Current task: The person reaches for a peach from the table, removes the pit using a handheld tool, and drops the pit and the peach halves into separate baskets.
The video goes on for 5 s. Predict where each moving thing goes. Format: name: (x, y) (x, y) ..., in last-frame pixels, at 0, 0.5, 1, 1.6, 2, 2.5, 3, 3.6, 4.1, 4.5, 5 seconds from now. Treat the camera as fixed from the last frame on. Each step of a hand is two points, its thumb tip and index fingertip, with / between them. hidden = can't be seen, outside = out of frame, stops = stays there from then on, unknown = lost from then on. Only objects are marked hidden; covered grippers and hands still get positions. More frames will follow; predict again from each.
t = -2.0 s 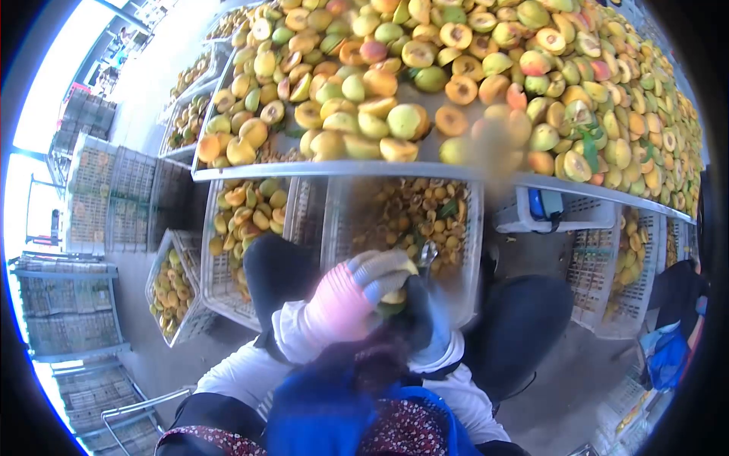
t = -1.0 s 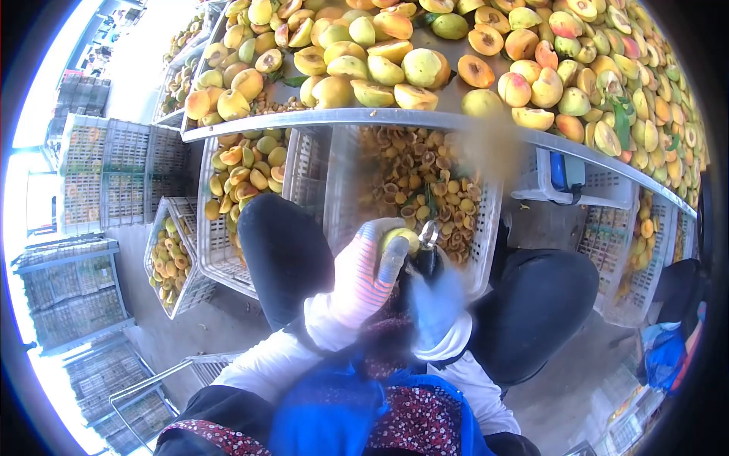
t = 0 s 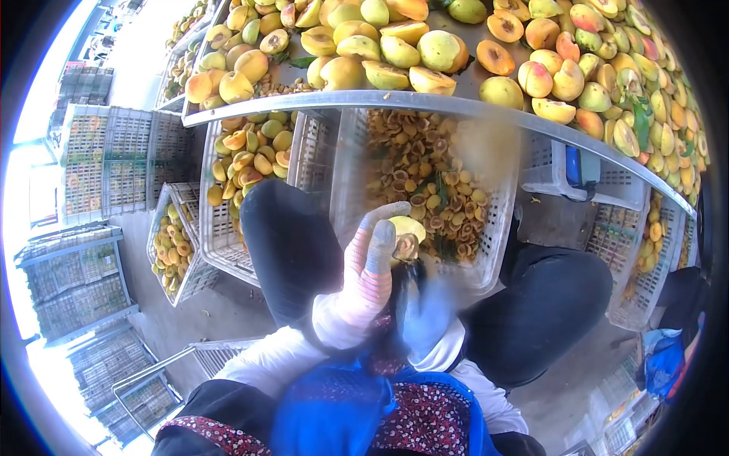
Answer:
metal pitting tool: (408, 258) (411, 259) (416, 259) (412, 263) (407, 276) (423, 265) (417, 241) (435, 229) (446, 237) (405, 235) (416, 248)
yellow-green peach half: (406, 235) (410, 237) (416, 237) (410, 235) (409, 244) (396, 250) hidden hidden hidden hidden hidden
orange-yellow peach half: (343, 74) (343, 74) (343, 74) (343, 74) (343, 74) (343, 74) (343, 74) (373, 68) (414, 146) (401, 207) (413, 222)
left hand: (387, 221)/(405, 211) (400, 225)/(414, 220) (400, 228)/(413, 218) (420, 225)/(429, 228) (426, 238)/(431, 236) (386, 215)/(414, 229) (321, 94)/(303, 77) (372, 82)/(357, 60) (421, 155)/(421, 118) (397, 192)/(405, 179) (413, 211)/(418, 198)
right hand: (404, 275)/(414, 260) (406, 275)/(414, 255) (412, 278)/(415, 260) (416, 279)/(388, 274) (421, 267)/(398, 289) (430, 265)/(414, 301) (421, 246)/(394, 265) (436, 239)/(411, 254) (432, 276)/(417, 258) (409, 254)/(411, 234) (414, 267)/(415, 248)

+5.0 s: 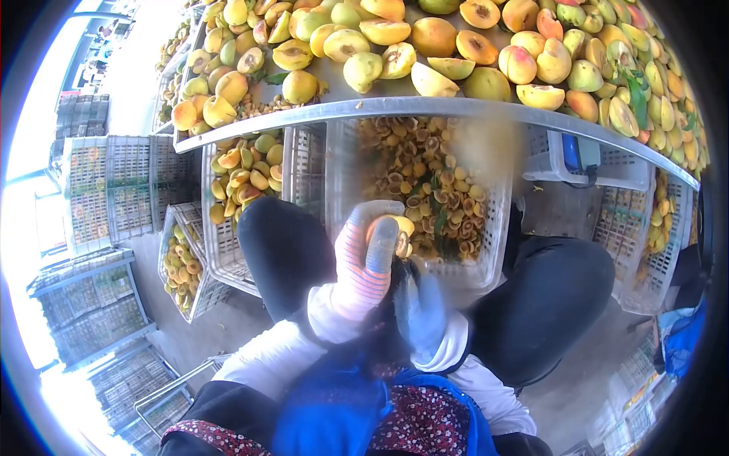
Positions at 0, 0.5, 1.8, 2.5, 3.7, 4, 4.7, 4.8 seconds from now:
metal pitting tool: (402, 258) (423, 243) (395, 270) (425, 261) (438, 229) (415, 244) (405, 269) (408, 267)
orange-yellow peach half: (394, 234) (400, 229) (393, 243) (376, 243) hidden hidden hidden hidden
pale yellow peach half: (362, 71) (362, 71) (362, 71) (362, 71) (376, 68) (412, 224) (400, 245) (403, 244)
left hand: (392, 223)/(397, 209) (397, 235)/(397, 208) (402, 231)/(410, 234) (358, 212)/(384, 222) (397, 86)/(383, 50) (407, 206)/(424, 196) (408, 223)/(412, 234) (409, 224)/(414, 233)
right hand: (401, 278)/(402, 257) (407, 261)/(411, 243) (407, 275)/(378, 296) (440, 256)/(410, 288) (429, 251)/(415, 252) (412, 271)/(424, 246) (396, 283)/(406, 259) (401, 285)/(407, 264)

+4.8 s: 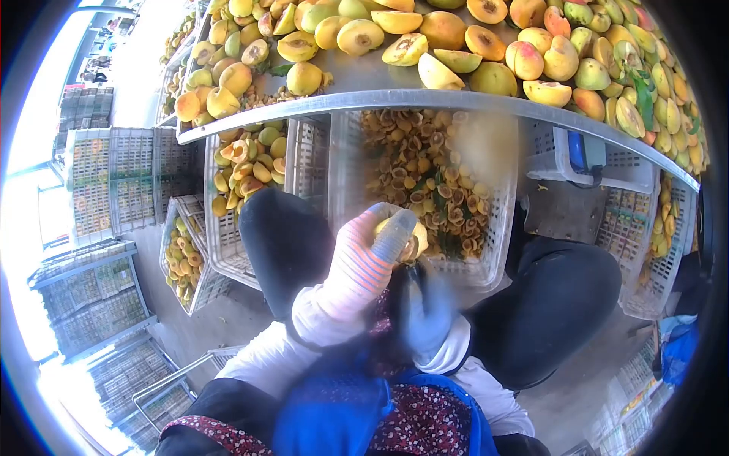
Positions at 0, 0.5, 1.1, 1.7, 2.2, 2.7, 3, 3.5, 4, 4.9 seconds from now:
metal pitting tool: (410, 262) (407, 259) (406, 265) (415, 256) (411, 270) (400, 262) (396, 274) (404, 271) (416, 249) (444, 245)
pale yellow peach half: (406, 238) (401, 239) (401, 236) (405, 237) (406, 239) (395, 242) (397, 243) (413, 249) (297, 217) hidden
yellow peach half: (304, 79) (304, 79) (304, 79) (304, 79) (304, 79) (304, 79) (304, 79) (304, 79) (304, 79) (362, 139)
left hand: (413, 217)/(417, 227) (402, 219)/(413, 223) (409, 217)/(408, 233) (404, 216)/(417, 222) (417, 222)/(420, 227) (403, 226)/(410, 230) (402, 231)/(414, 229) (418, 226)/(436, 237) (257, 194)/(294, 186) (372, 159)/(360, 101)
right hand: (403, 280)/(409, 259) (401, 278)/(412, 252) (399, 278)/(406, 254) (406, 281)/(412, 255) (399, 279)/(407, 263) (402, 274)/(387, 286) (407, 267)/(385, 297) (417, 265)/(404, 300) (425, 252)/(402, 278) (447, 243)/(410, 267)

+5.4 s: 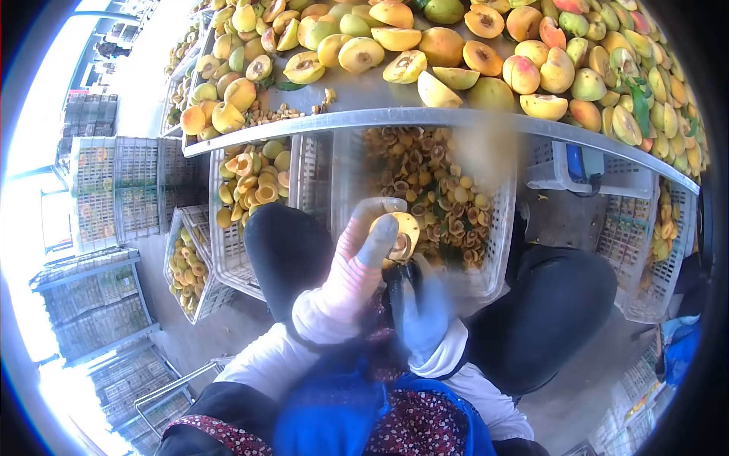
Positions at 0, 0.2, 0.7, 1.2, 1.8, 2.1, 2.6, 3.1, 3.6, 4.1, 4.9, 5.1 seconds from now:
metal pitting tool: (401, 258) (405, 260) (399, 278) (411, 262) (376, 292) (434, 262) (433, 261) (451, 249) (463, 264) (431, 258) (407, 276) (402, 278)
yellow peach half: (396, 237) (403, 238) (404, 244) (375, 248) (376, 281) (266, 233) hidden hidden hidden hidden hidden hidden
large orange peach half: hidden hidden hidden hidden hidden hidden hidden hidden (478, 222) (412, 242) (394, 252) (392, 253)
left hand: (392, 221)/(398, 205) (396, 221)/(407, 213) (409, 235)/(418, 223) (354, 219)/(385, 231) (363, 249)/(392, 273) (251, 222)/(259, 210) (586, 102)/(578, 68) (486, 87)/(500, 59) (465, 171)/(489, 194) (421, 258)/(419, 214) (408, 243)/(410, 239) (406, 248)/(404, 242)
right hand: (401, 277)/(407, 259) (404, 278)/(407, 264) (419, 274)/(391, 303) (423, 254)/(399, 274) (380, 296)/(383, 278) (410, 271)/(417, 262) (415, 260)/(415, 257) (433, 265)/(430, 259) (458, 279)/(453, 268) (420, 285)/(430, 272) (404, 286)/(412, 272) (396, 302)/(406, 281)

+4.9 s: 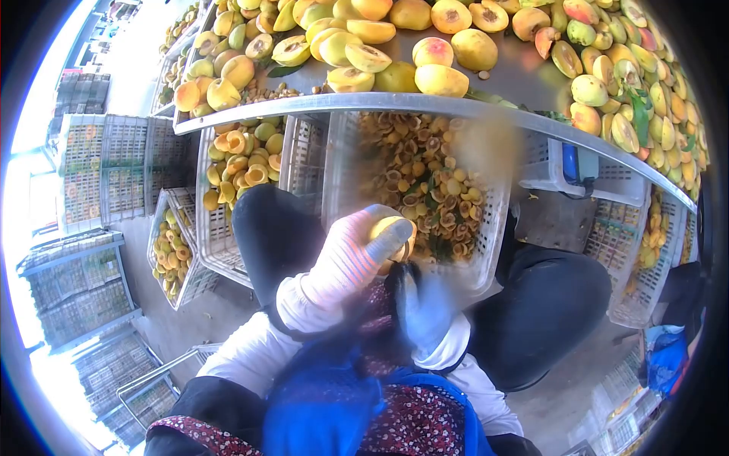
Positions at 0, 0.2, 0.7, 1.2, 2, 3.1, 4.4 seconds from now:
metal pitting tool: (403, 264) (398, 266) (405, 258) (403, 276) (396, 269) (408, 240) (375, 261)
large orange peach half: (392, 238) (390, 239) (394, 238) (407, 243) (395, 243) hidden hidden
golden peach half: (350, 80) (350, 80) (350, 80) (350, 80) (350, 80) (350, 80) (370, 242)
left hand: (408, 229)/(407, 226) (405, 235)/(402, 229) (404, 229)/(410, 220) (423, 241)/(421, 227) (408, 241)/(416, 237) (256, 149)/(245, 144) (356, 227)/(372, 222)
right hand: (400, 274)/(407, 261) (391, 291)/(402, 269) (398, 281)/(406, 263) (393, 290)/(391, 280) (409, 263)/(388, 297) (400, 257)/(387, 264) (377, 282)/(390, 258)

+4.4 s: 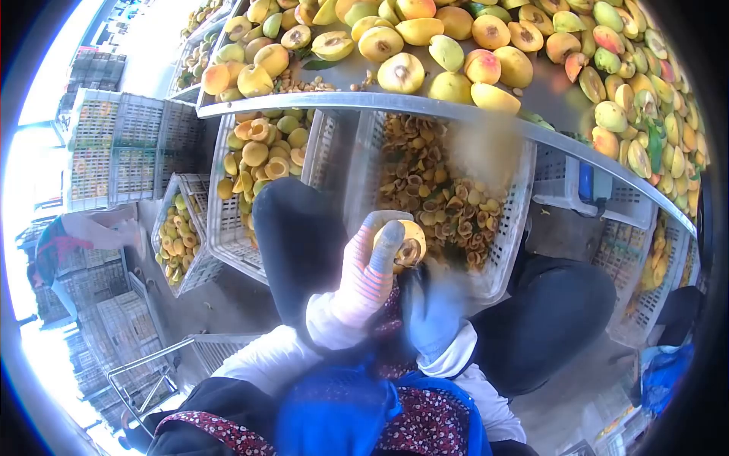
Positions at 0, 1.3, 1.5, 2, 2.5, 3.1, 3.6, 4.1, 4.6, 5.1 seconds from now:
metal pitting tool: (409, 262) hidden hidden (417, 269) (421, 264) (428, 246) (482, 222) (440, 245) (491, 230) (437, 255)
golden peach half: (404, 243) (424, 248) (426, 247) (422, 253) (330, 229) hidden hidden hidden hidden hidden
pale yellow peach half: (401, 73) (401, 73) (401, 73) (401, 73) (401, 73) (419, 66) (430, 114) (441, 174) (448, 240) (408, 236)
left hand: (396, 227)/(409, 223) (426, 238)/(427, 231) (429, 240)/(425, 242) (415, 226)/(434, 241) (310, 205)/(326, 206) (427, 78)/(402, 55) (437, 179)/(438, 157) (440, 258)/(425, 247) (449, 276)/(473, 207) (398, 216)/(413, 213)
right hand: (410, 283)/(422, 260) (421, 283)/(403, 303) (429, 278)/(404, 304) (429, 272)/(407, 294) (437, 271)/(414, 301) (435, 254)/(407, 269) (452, 246)/(459, 227) (431, 266)/(424, 258) (472, 243)/(464, 241) (423, 270)/(434, 262)

